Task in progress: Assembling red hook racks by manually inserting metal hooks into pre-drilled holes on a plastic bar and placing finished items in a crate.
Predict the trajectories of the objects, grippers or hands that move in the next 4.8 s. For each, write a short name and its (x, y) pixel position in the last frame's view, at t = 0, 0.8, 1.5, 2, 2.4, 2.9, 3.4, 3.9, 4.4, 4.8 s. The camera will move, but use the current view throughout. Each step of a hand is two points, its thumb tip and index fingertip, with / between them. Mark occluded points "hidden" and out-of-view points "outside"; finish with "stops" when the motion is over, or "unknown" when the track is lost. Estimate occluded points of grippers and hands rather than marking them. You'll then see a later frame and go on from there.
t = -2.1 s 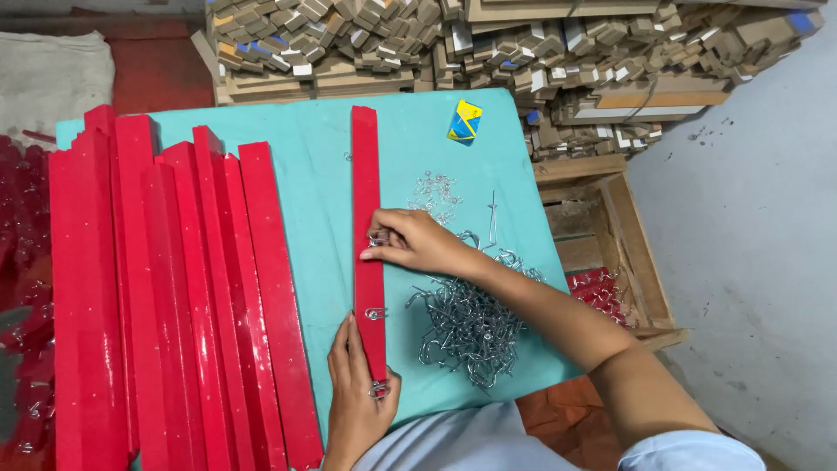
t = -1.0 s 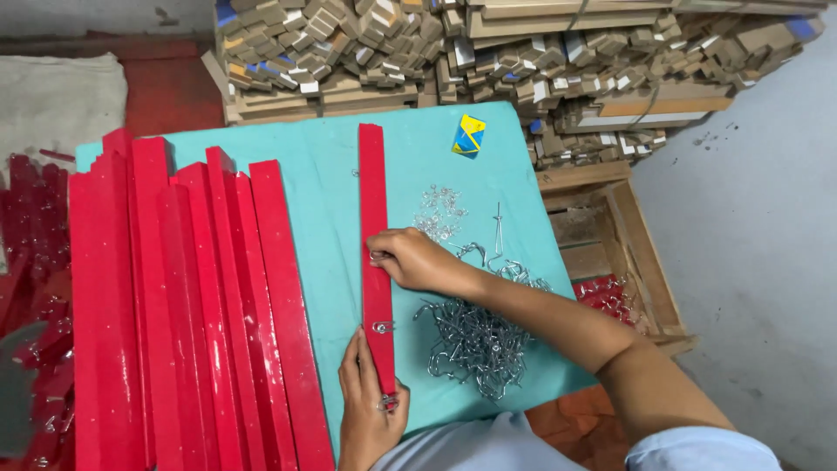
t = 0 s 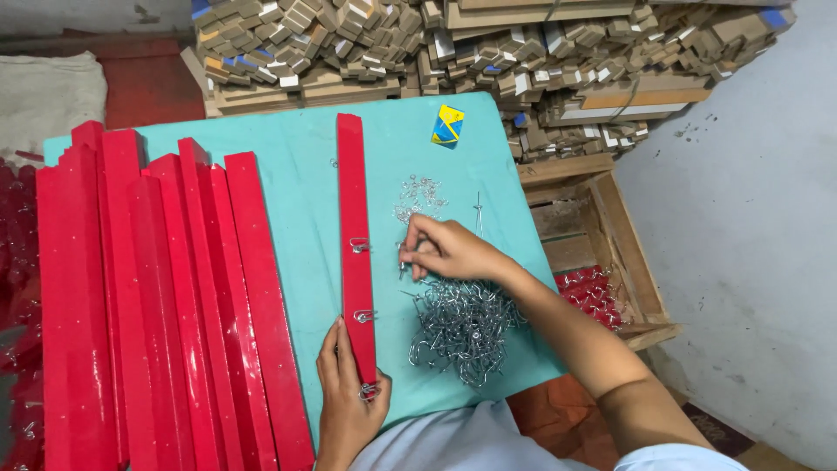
metal screw hook: (403, 262) (373, 177) (367, 176) (358, 177) stops
metal screw hook: hidden hidden hidden hidden hidden (456, 246) (426, 237) (404, 208) (385, 178) (377, 148)
metal screw hook: hidden hidden hidden hidden hidden (434, 252) (417, 244) (396, 217) (383, 229) (383, 229)
right hand: (403, 262)/(411, 254) (368, 179)/(369, 179) (363, 178)/(368, 182) (363, 181)/(359, 188) (378, 206)/(372, 182) (453, 253)/(452, 246) (432, 233)/(417, 234) (415, 202)/(397, 211) (403, 159)/(388, 174) (380, 130)/(368, 139)

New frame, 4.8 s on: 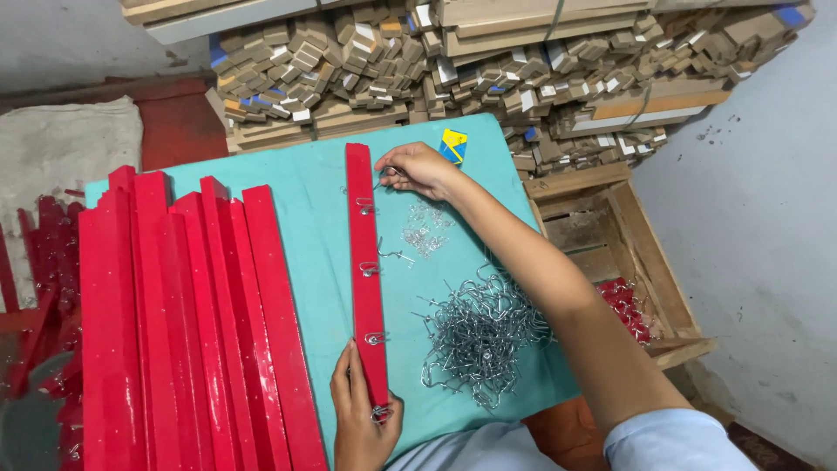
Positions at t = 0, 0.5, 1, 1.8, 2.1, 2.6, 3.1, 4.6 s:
metal screw hook: (385, 175) (381, 181) (378, 145) (376, 148) (376, 149) (376, 151) (364, 139) (351, 149)
right hand: (387, 159)/(376, 168) (391, 184)/(370, 180) (374, 150)/(377, 151) (372, 145)/(375, 151) (373, 147)/(378, 155) (374, 149)/(379, 159) (365, 144)/(365, 157) (370, 193)/(382, 212)

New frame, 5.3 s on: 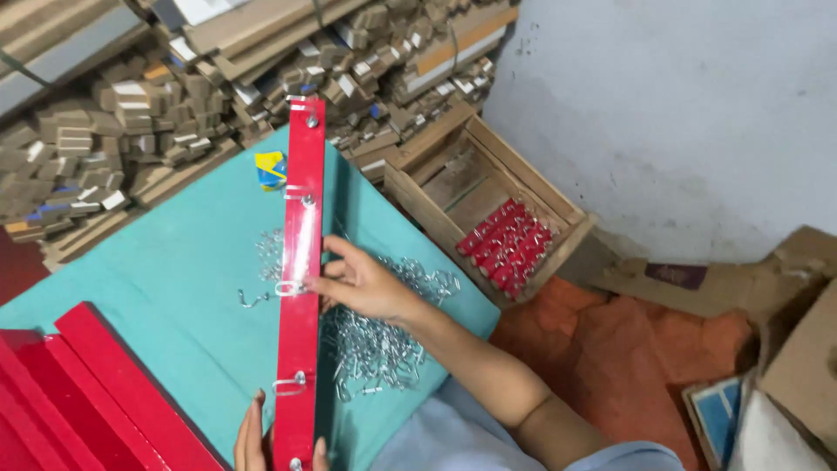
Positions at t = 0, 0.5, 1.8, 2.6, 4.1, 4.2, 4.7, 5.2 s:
red plastic bar: (299, 290) (440, 296) (481, 187) (474, 219) (481, 217) stops
metal screw hook: (292, 288) (454, 287) (488, 179) (478, 214) hidden hidden hidden hidden
metal screw hook: (301, 195) (498, 217) (505, 168) (495, 192) hidden hidden hidden hidden
metal screw hook: (306, 111) (537, 163) (522, 152) (510, 175) hidden hidden hidden hidden
left hand: (320, 435)/(249, 405) (398, 449)/(366, 385) (479, 189)/(474, 175) (464, 239)/(458, 226) (464, 258)/(445, 230) (456, 254)/(442, 230) (488, 199)/(481, 177) (358, 333)/(344, 298)
right hand: (308, 287)/(302, 258) (460, 293)/(460, 260) (502, 183)/(494, 176) (483, 211)/(479, 214) (490, 219)/(496, 209) (492, 216)/(495, 205) (466, 216)/(460, 211) (398, 256)/(410, 268)

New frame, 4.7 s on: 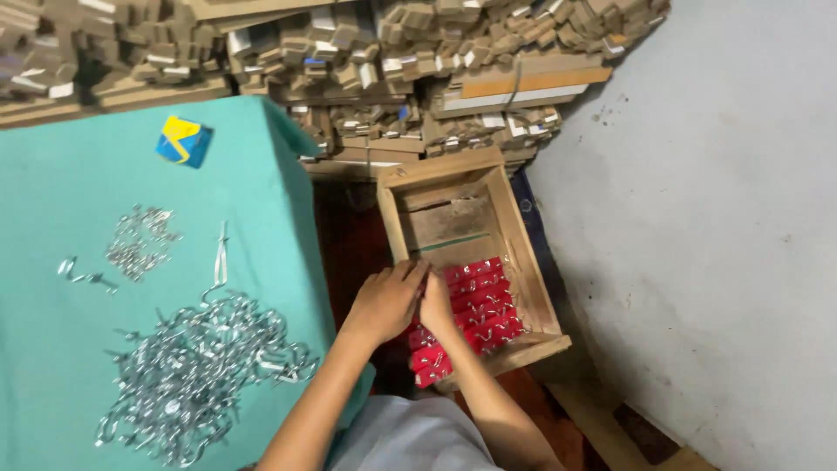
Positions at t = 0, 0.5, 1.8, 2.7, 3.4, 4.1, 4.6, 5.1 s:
left hand: (413, 296)/(424, 264) (85, 421)/(85, 373) outside outside outside outside outside outside
right hand: (414, 283)/(412, 274) (208, 341)/(228, 356) outside outside outside outside (2, 451)/outside (114, 265)/(102, 236)

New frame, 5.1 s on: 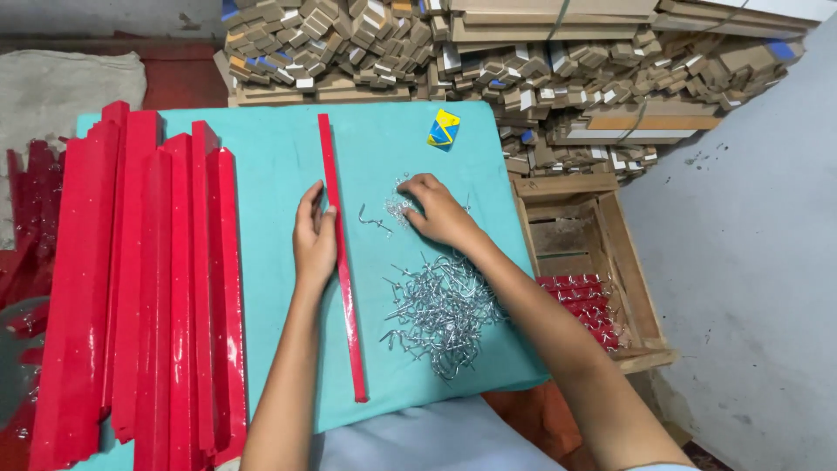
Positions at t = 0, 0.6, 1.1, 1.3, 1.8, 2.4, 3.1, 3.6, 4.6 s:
small metal screw eye: hidden (398, 204) (355, 166) (333, 148) (331, 148) (332, 151) (326, 148) (331, 154) (330, 155)
right hand: (406, 212)/(399, 189) (398, 208)/(396, 205) (358, 164)/(352, 156) (333, 153)/(332, 147) (331, 152)/(335, 152) (335, 156)/(338, 154) (333, 155)/(323, 142) (331, 157)/(332, 154) (332, 160)/(333, 157)

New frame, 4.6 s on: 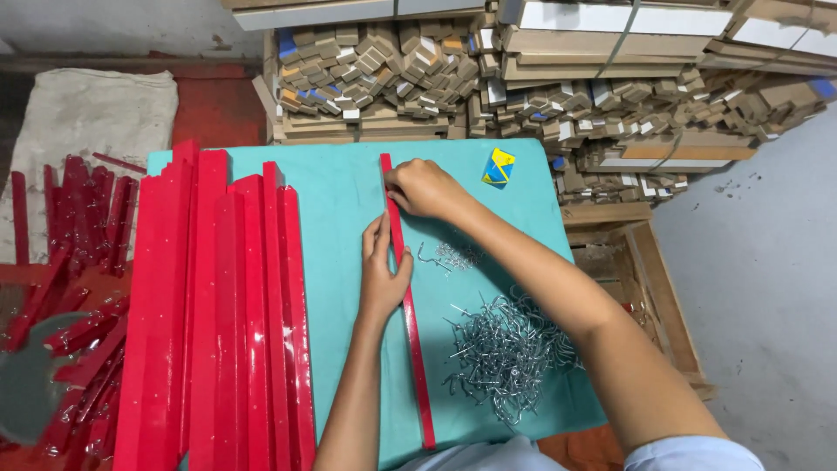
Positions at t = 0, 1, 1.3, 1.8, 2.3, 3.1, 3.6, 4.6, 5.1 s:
right hand: (391, 196)/(392, 193) (390, 196)/(394, 193) (397, 201)/(397, 188) (390, 199)/(396, 193) (391, 195)/(390, 191) (389, 193)/(393, 188) (390, 201)/(388, 193) (392, 197)/(398, 195) (470, 241)/(470, 234)

